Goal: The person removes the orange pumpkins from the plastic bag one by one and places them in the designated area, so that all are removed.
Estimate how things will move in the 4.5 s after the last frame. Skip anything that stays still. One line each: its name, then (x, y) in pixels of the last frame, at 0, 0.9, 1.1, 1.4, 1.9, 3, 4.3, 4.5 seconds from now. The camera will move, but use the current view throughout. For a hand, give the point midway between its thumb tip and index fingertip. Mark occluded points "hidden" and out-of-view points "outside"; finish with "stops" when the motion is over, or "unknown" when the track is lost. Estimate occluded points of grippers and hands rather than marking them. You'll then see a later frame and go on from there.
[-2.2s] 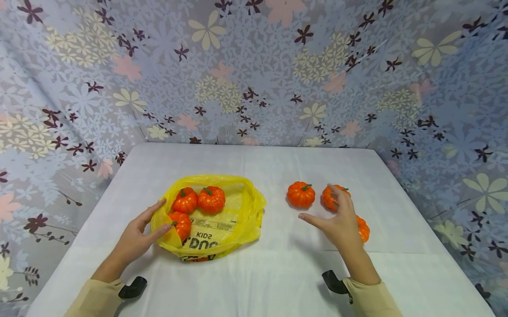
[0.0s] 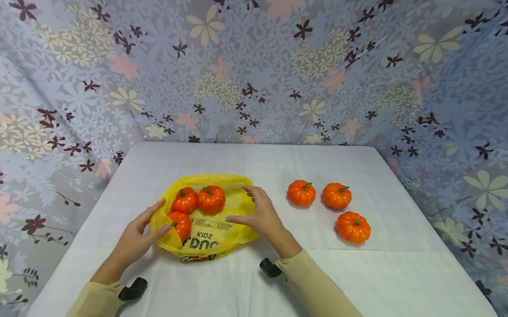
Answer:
small orange pumpkin: (211, 199) (211, 199) (211, 199) (211, 199) (211, 199) (217, 200) (254, 195) (262, 196)
right hand: (241, 201) (231, 203) (229, 203) (226, 203) (223, 202) (228, 200) (266, 198) (274, 199)

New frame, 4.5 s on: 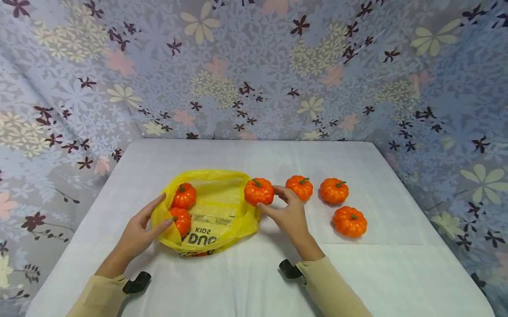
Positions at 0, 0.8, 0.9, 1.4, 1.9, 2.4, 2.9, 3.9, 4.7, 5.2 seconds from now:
small orange pumpkin: (259, 193) (289, 203) (293, 205) (300, 211) (303, 213) stops
right hand: (271, 195) (300, 206) (304, 207) (312, 214) (315, 218) (316, 212) (307, 203) (270, 199) (244, 203) (229, 205)

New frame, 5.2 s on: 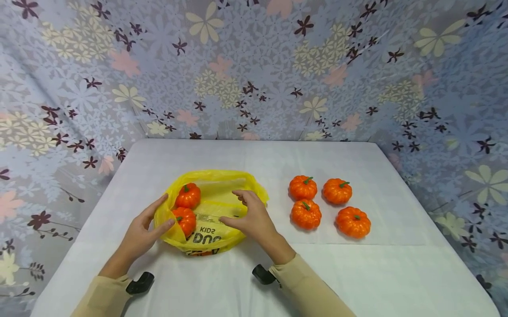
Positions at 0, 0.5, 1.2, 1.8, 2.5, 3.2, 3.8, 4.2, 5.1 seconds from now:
small orange pumpkin: (183, 221) (183, 221) (183, 221) (183, 221) (179, 221) (184, 223) (197, 213) (210, 208) (264, 214)
right hand: (233, 205) (218, 208) (206, 214) (197, 217) (191, 221) (196, 222) (210, 214) (223, 209) (277, 216)

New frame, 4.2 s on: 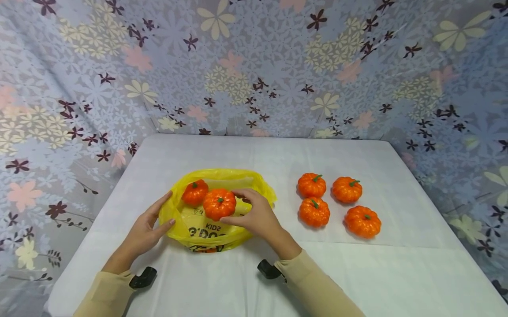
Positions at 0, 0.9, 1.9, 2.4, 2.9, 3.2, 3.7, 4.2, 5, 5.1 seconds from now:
small orange pumpkin: (219, 204) (272, 211) (331, 198) (361, 190) (386, 189) (387, 193) (385, 195) stops
right hand: (232, 205) (285, 214) (345, 202) (375, 193) (399, 192) (401, 194) (398, 195) (397, 193) (411, 183) (410, 180)

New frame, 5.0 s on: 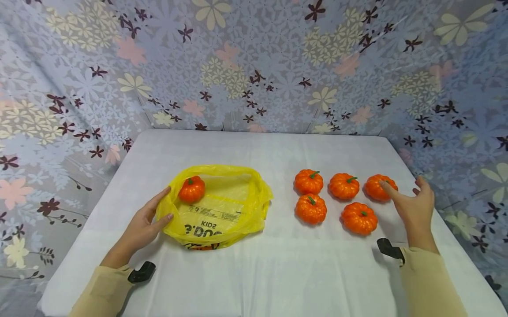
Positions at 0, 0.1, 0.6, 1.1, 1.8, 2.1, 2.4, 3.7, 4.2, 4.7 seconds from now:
right hand: (408, 179) (407, 177) (388, 161) (366, 158) (323, 158) (308, 159) (287, 163) (232, 184) (219, 192) (208, 194)

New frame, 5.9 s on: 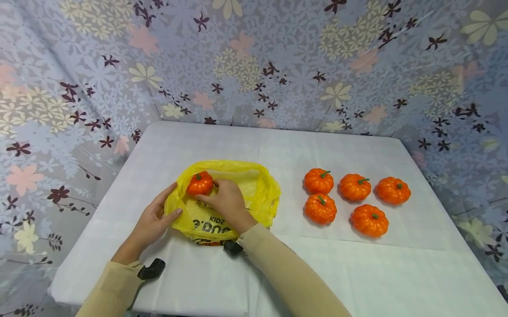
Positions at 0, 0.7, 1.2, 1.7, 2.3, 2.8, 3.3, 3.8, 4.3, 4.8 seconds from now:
small orange pumpkin: (200, 185) (207, 189) (212, 183) (224, 173) (275, 158) (323, 160) (393, 178) (424, 201) (413, 221) hidden
right hand: (211, 192) (219, 190) (226, 186) (240, 176) (289, 162) (339, 164) (408, 184) (436, 209) (428, 227) unknown

